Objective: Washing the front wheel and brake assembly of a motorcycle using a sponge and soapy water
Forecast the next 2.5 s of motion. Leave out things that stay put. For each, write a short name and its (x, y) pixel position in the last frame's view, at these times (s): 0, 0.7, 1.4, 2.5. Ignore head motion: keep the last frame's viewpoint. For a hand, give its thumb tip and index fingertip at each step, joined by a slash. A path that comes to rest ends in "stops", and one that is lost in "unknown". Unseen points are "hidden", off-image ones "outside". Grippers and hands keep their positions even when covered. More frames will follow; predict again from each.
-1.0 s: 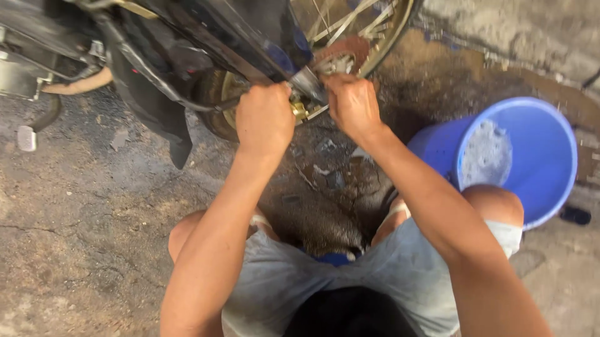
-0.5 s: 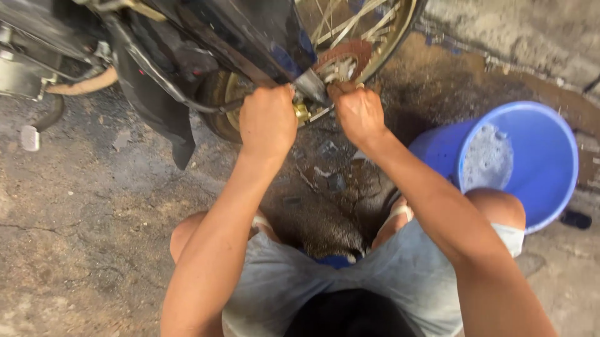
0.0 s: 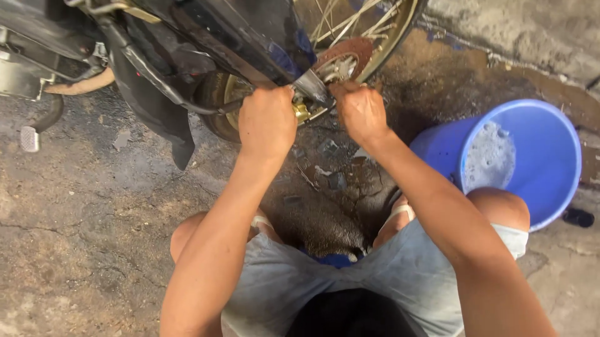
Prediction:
right hand: (341, 100)/(334, 95) (339, 100)/(332, 97) (353, 98)/(340, 95) (353, 110)/(338, 98)

